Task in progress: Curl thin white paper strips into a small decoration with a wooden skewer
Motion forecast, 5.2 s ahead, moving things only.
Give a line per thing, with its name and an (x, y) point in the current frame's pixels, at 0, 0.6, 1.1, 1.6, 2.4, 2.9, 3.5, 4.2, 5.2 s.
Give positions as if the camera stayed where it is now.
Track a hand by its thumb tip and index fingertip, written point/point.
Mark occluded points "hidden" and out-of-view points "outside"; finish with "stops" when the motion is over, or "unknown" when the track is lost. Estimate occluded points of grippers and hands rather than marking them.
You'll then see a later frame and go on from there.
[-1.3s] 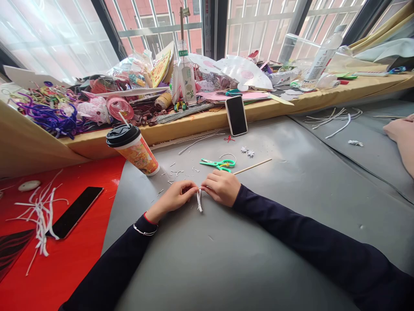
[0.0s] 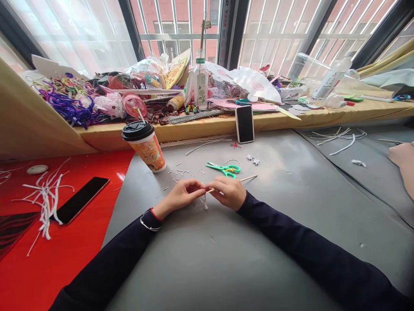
white paper strip decoration: (205, 199) (200, 200) (205, 191) (198, 192) (201, 190) (202, 187) (202, 194) (197, 194) (196, 190)
wooden skewer: (233, 183) (233, 185) (243, 181) (252, 189) (254, 191) (251, 192) (247, 192) (235, 183) (230, 180)
left hand: (207, 191)/(205, 192) (205, 190)/(206, 192) (201, 184)/(204, 186) (199, 185)/(199, 186) (200, 186)/(201, 185) (203, 188)/(204, 185) (206, 189)/(207, 191) (202, 183)/(205, 191) (203, 185)/(202, 192)
right hand: (210, 189)/(206, 187) (209, 189)/(205, 189) (215, 185)/(214, 180) (216, 188)/(208, 188) (213, 188)/(206, 184) (211, 188)/(206, 185) (211, 187)/(203, 182) stops

